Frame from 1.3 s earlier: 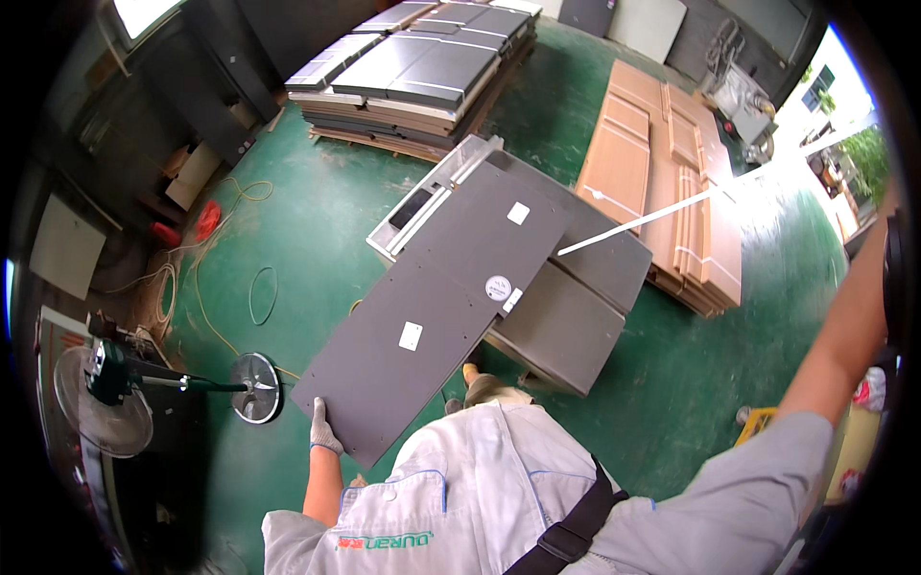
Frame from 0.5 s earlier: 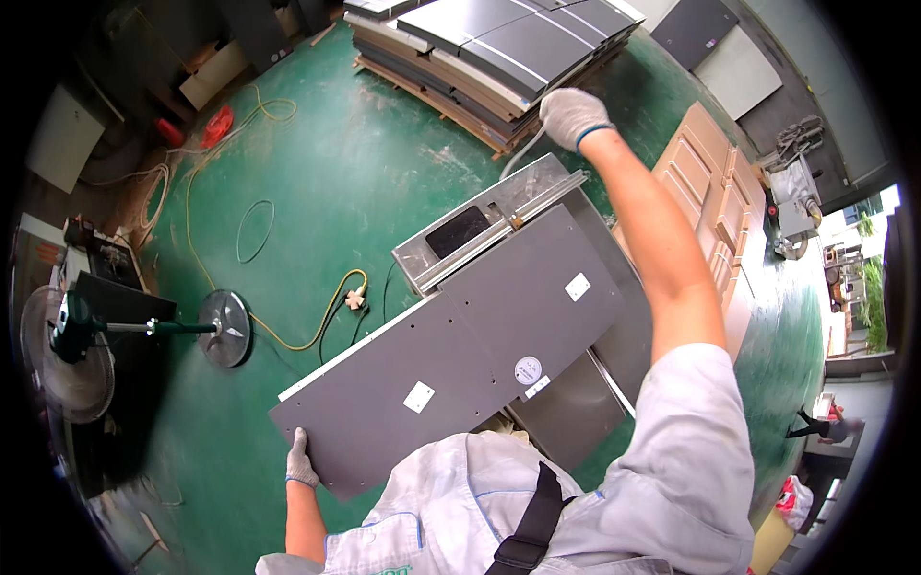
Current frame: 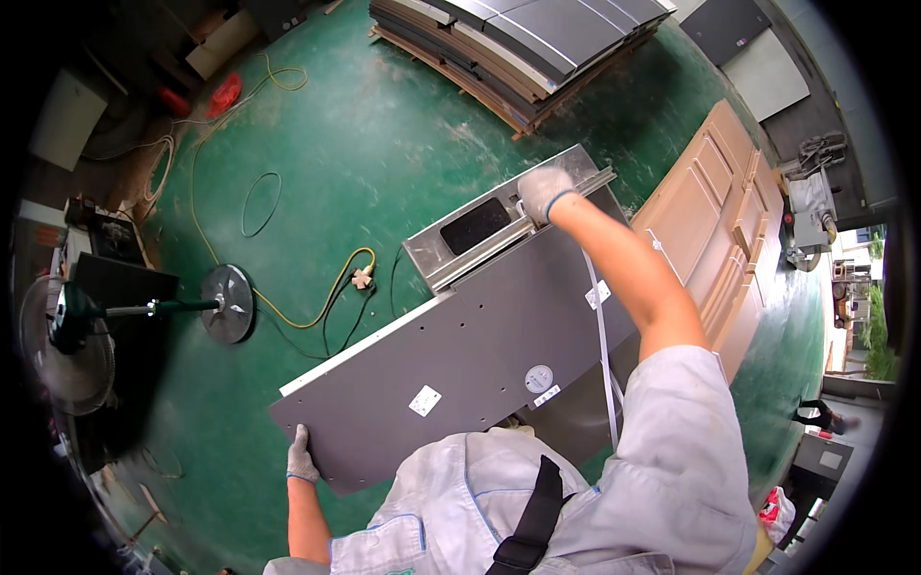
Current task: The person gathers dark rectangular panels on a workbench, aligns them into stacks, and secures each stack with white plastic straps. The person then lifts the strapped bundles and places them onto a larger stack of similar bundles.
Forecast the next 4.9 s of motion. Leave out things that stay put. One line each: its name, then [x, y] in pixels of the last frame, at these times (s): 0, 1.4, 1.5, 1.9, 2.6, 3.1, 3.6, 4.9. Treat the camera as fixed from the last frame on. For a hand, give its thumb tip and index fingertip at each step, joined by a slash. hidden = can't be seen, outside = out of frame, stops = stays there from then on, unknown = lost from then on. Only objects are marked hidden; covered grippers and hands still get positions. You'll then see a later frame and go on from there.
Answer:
stack of dark gray panels: [472, 364] [432, 293] [437, 292] [442, 315] [444, 315] [485, 311] [507, 281] [530, 298]
white plastic strap: [600, 316] [661, 245] stops
white plastic strap: hidden hidden hidden hidden hidden hidden [629, 412] [616, 301]
left hand: [300, 425]/[315, 423] [287, 400]/[303, 393] [289, 400]/[305, 393] [292, 416]/[310, 409] [299, 415]/[314, 410] [332, 434]/[347, 429] [374, 381]/[375, 378] [507, 106]/[504, 107]
right hand: [533, 193]/[534, 192] [603, 394]/[600, 382] [587, 406]/[585, 395] [518, 373]/[510, 373] [511, 365]/[500, 371] [559, 357]/[545, 365] [637, 397]/[628, 409] [698, 417]/[701, 411]

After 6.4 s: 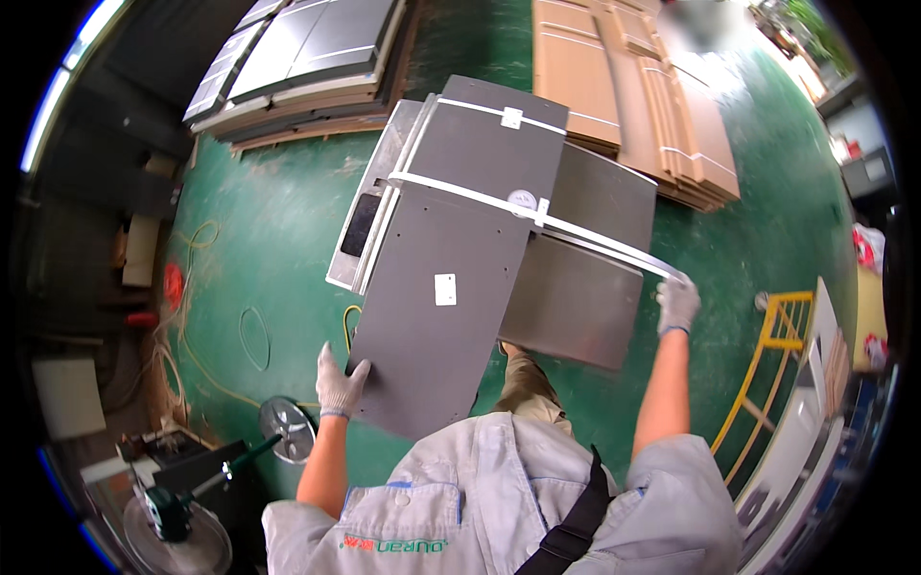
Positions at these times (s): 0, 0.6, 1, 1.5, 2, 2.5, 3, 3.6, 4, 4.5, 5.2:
stack of dark gray panels: [463, 247] [452, 235] [467, 229] [467, 220] [469, 217] [475, 214] [469, 197] stops
white plastic strap: [525, 213] [489, 157] stops
white plastic strap: hidden hidden hidden hidden hidden hidden [618, 264] [667, 220] [464, 170] [517, 183] [535, 203]
left hand: [365, 361]/[332, 341] [358, 361]/[356, 360] [363, 357]/[359, 361] [362, 345]/[375, 352] [365, 354]/[376, 357] [373, 353]/[378, 350] [375, 329]/[380, 336] [417, 284]/[419, 261] [354, 151]/[357, 137] [345, 139]/[349, 135] [370, 172]/[374, 165]
right hand: [671, 276]/[671, 274] [445, 401]/[465, 388] [451, 387]/[467, 381] [463, 385]/[462, 389] [465, 383]/[461, 387] [480, 386]/[466, 387] [522, 347]/[533, 354] [631, 189]/[634, 186] [595, 193]/[596, 186] [739, 252]/[741, 240] [721, 270]/[725, 257]

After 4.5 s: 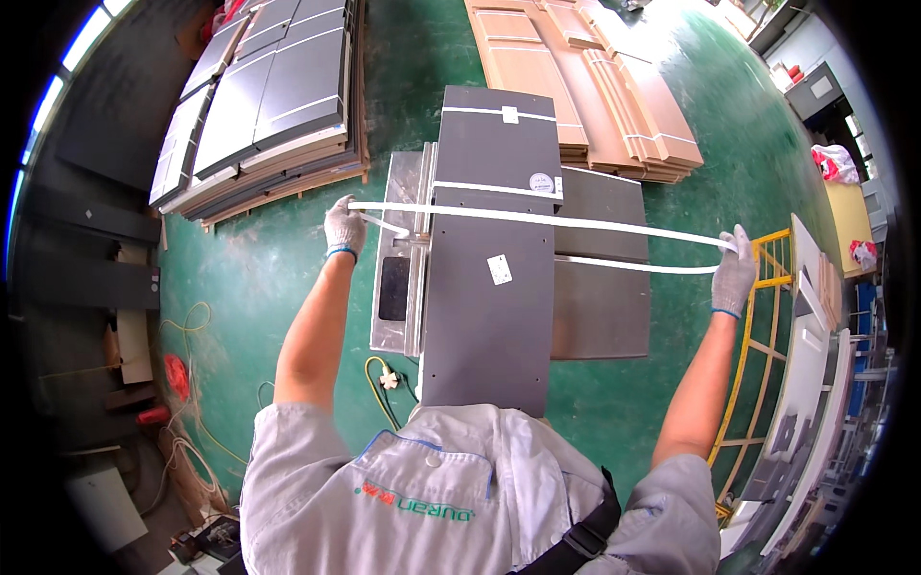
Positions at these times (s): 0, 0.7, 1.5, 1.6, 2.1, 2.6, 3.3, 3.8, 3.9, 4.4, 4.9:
stack of dark gray panels: [492, 237] [492, 237] [508, 234] [494, 234] [496, 233] [501, 238] [491, 237] [494, 238] [496, 229] [502, 143] [505, 142]
white plastic strap: [540, 218] [552, 231] [502, 134] stops
left hand: [355, 201]/[355, 195] [386, 229]/[387, 221] [444, 385]/[432, 392] [441, 383]/[429, 393] [430, 373]/[431, 379] [436, 371]/[440, 373] [446, 373]/[449, 368] [456, 383]/[459, 376] [459, 374]/[464, 367] [466, 262]/[467, 280] [463, 265]/[467, 283]
right hand: [735, 240]/[734, 228] [722, 256]/[722, 242] [567, 331]/[574, 335] [536, 350]/[548, 349] [528, 366]/[532, 365] [521, 385]/[536, 368] [518, 381]/[534, 362] [525, 383]/[528, 367] [532, 371]/[533, 356] [537, 257]/[550, 261] [651, 262]/[651, 270]

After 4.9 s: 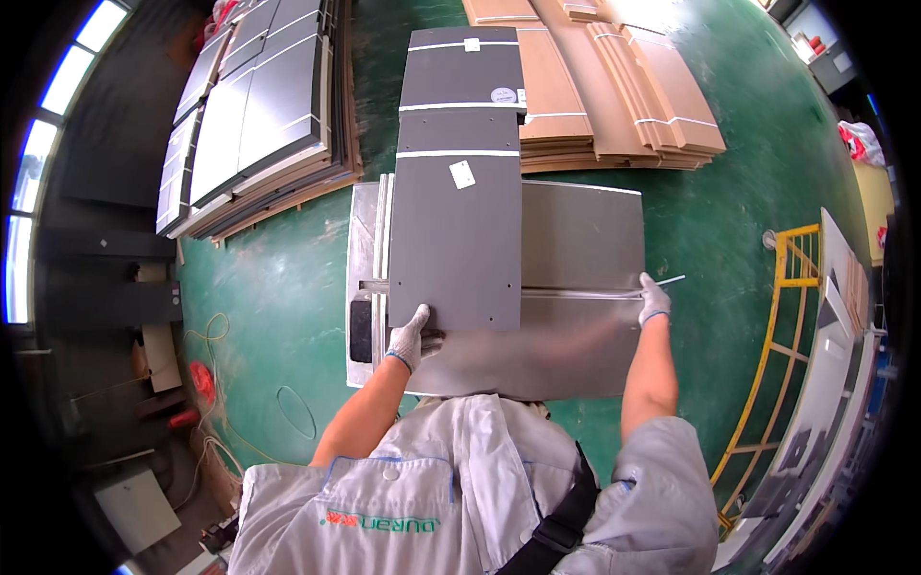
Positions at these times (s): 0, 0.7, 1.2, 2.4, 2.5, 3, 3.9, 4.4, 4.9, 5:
white plastic strap: [626, 292] [312, 303] [326, 295] [260, 273] [283, 256] [373, 193] [349, 223] [383, 184] [350, 229] [349, 224]
left hand: [426, 305]/[434, 320] [431, 317]/[430, 323] [257, 341]/[259, 342] [178, 267]/[180, 267] [195, 251]/[200, 250] [297, 256]/[307, 252] [362, 286]/[368, 280] [333, 291]/[338, 284] [358, 297]/[363, 291] [353, 299]/[358, 294]
right hand: [646, 274]/[647, 282] [419, 291]/[415, 275] [435, 279]/[440, 262] [458, 274]/[468, 258] [459, 274]/[471, 259] [462, 279]/[477, 265] [454, 280]/[468, 264] stops

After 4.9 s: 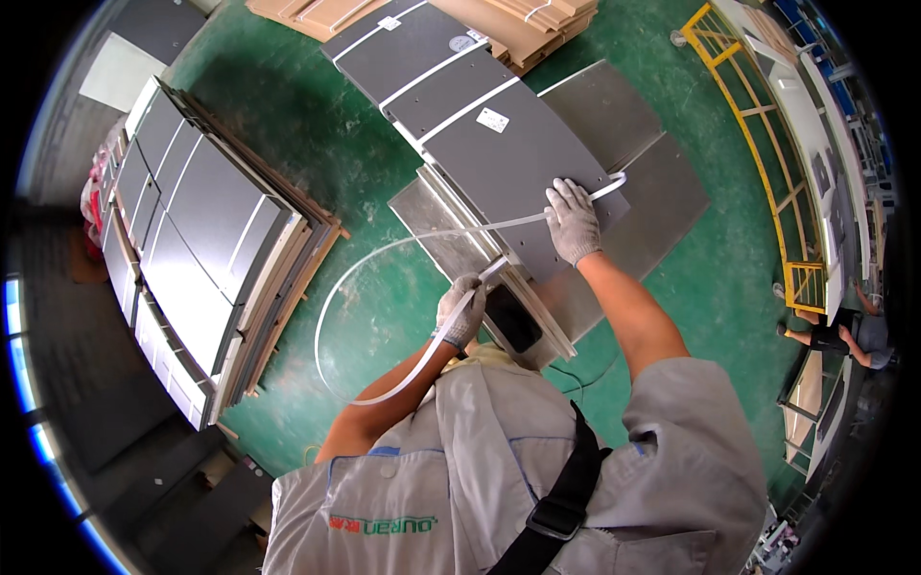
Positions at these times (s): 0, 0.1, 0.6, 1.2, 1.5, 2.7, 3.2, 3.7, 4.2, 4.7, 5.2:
stack of dark gray panels: [476, 114] [475, 113] [476, 114] [482, 122] [484, 127] [466, 142] [410, 66] [275, 61] [210, 49] [173, 60] [156, 67]
white plastic strap: [424, 236] [420, 232] [509, 240] [562, 234] stops
left hand: [481, 289]/[478, 283] [476, 297]/[473, 290] [440, 322]/[433, 308] [298, 313]/[298, 311] [301, 199]/[301, 200] [395, 40]/[383, 61] [299, 76]/[314, 74] [178, 177]/[191, 178] [147, 166]/[158, 167] [130, 157]/[140, 160] [126, 148]/[135, 151]
right hand: [549, 209]/[551, 189] [549, 209]/[552, 189] [550, 214]/[553, 189] [542, 258]/[562, 196] [547, 262]/[566, 203] [603, 244]/[591, 282] [621, 71]/[626, 97] outside outside outside [176, 12]/[187, 11]

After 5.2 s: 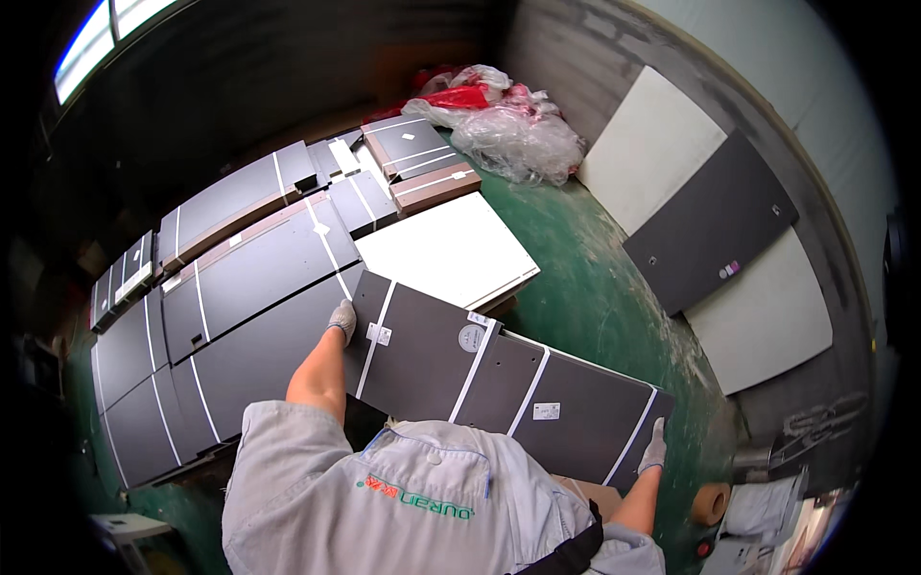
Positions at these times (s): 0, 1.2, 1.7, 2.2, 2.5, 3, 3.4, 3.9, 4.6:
stack of dark gray panels: [507, 384] [543, 232] [524, 216] [538, 214] [529, 222] [499, 214] [408, 226] [393, 237] [388, 240]
left hand: [342, 298]/[344, 310] [422, 346]/[428, 357] [469, 359]/[470, 365] [545, 363]/[545, 371] [558, 374]/[559, 379] [561, 337]/[557, 334] [467, 330]/[482, 333] [450, 327]/[474, 333] [575, 249]/[579, 261]
right hand: [659, 416]/[655, 421] [585, 163]/[584, 178] [534, 137]/[535, 148] [508, 136]/[509, 145] [482, 136]/[486, 143] [429, 158]/[435, 155] [357, 170]/[358, 167] [350, 173]/[359, 168] [518, 211]/[502, 210]

